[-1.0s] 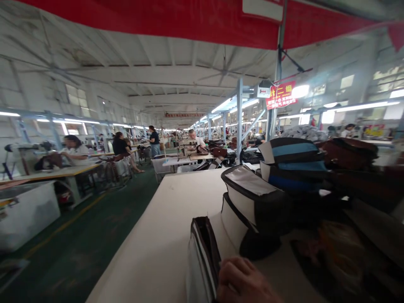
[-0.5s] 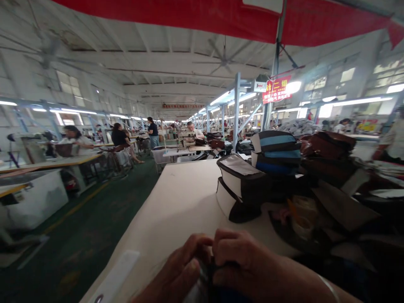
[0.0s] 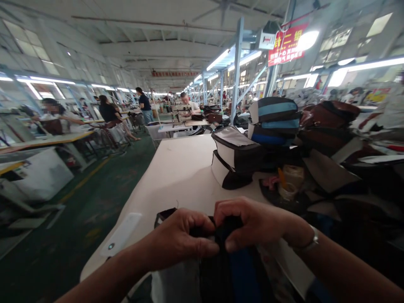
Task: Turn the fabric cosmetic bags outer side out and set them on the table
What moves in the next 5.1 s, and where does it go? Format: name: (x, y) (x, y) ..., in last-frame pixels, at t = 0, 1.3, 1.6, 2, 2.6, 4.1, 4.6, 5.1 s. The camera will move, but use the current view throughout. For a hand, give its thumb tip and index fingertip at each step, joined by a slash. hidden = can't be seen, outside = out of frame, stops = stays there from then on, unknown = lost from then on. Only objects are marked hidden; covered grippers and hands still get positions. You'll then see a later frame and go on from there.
black fabric cosmetic bag with blue stripes: (215, 268) (217, 241) (217, 242) (215, 243) (218, 240) (195, 253) (199, 250) (200, 250)
left hand: (221, 251)/(213, 248) (215, 211)/(205, 222) (214, 218)/(208, 226) (203, 217)/(208, 224) (211, 226)/(204, 232) (199, 233)/(192, 237) (200, 232)/(195, 237) (202, 236)/(195, 238)
right hand: (227, 257)/(221, 234) (222, 219)/(221, 217) (219, 216)/(220, 215) (217, 218)/(213, 218) (221, 205)/(219, 215) (203, 229)/(205, 228) (208, 230)/(204, 223) (211, 229)/(204, 224)

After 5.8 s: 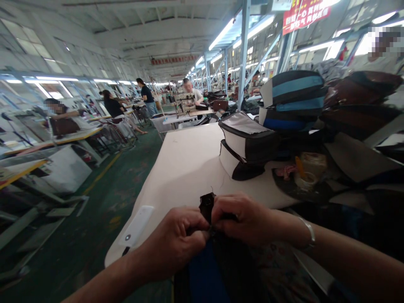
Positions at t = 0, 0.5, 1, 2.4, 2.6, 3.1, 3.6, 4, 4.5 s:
black fabric cosmetic bag with blue stripes: (213, 263) (208, 273) (213, 267) (203, 238) (210, 250) (213, 263) (217, 260) (219, 262) (219, 265)
left hand: (204, 236)/(204, 248) (206, 226)/(194, 255) (218, 245)/(203, 258) (181, 185)/(174, 204) (205, 218)/(207, 227) (227, 246)/(218, 248) (230, 239)/(213, 242) (219, 238)/(216, 244) (217, 232)/(213, 244)
right hand: (222, 226)/(217, 229) (225, 248)/(219, 245) (221, 233)/(225, 239) (246, 222)/(243, 214) (231, 241)/(231, 228) (234, 250)/(229, 233) (232, 235)/(229, 234) (231, 234)/(229, 234) (227, 236)/(226, 228)

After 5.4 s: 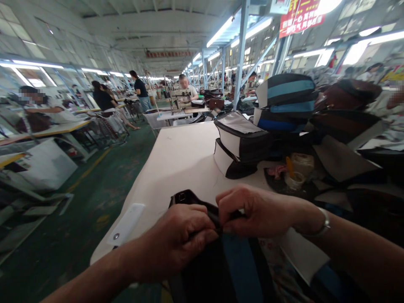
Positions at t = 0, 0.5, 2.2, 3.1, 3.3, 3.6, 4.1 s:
black fabric cosmetic bag with blue stripes: (220, 263) (201, 259) (206, 262) (207, 276) (209, 275) (213, 245) (186, 209)
left hand: (214, 233)/(209, 249) (181, 233)/(177, 243) (205, 239)/(207, 254) (201, 234)/(204, 261) (194, 243)/(190, 255) (198, 232)/(185, 246) (201, 172)/(191, 190)
right hand: (229, 233)/(232, 239) (221, 260)/(217, 223) (215, 232)/(213, 231) (217, 252)/(236, 252) (215, 241)/(233, 246) (212, 246)/(237, 235) (214, 211)/(224, 217)

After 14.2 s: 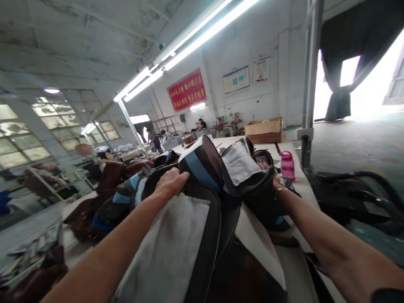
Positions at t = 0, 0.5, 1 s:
blue-striped cosmetic bag with white end: (202, 165) (214, 170) (215, 168)
left hand: (187, 174)/(180, 174) (213, 177)/(209, 173) (219, 174)/(209, 171)

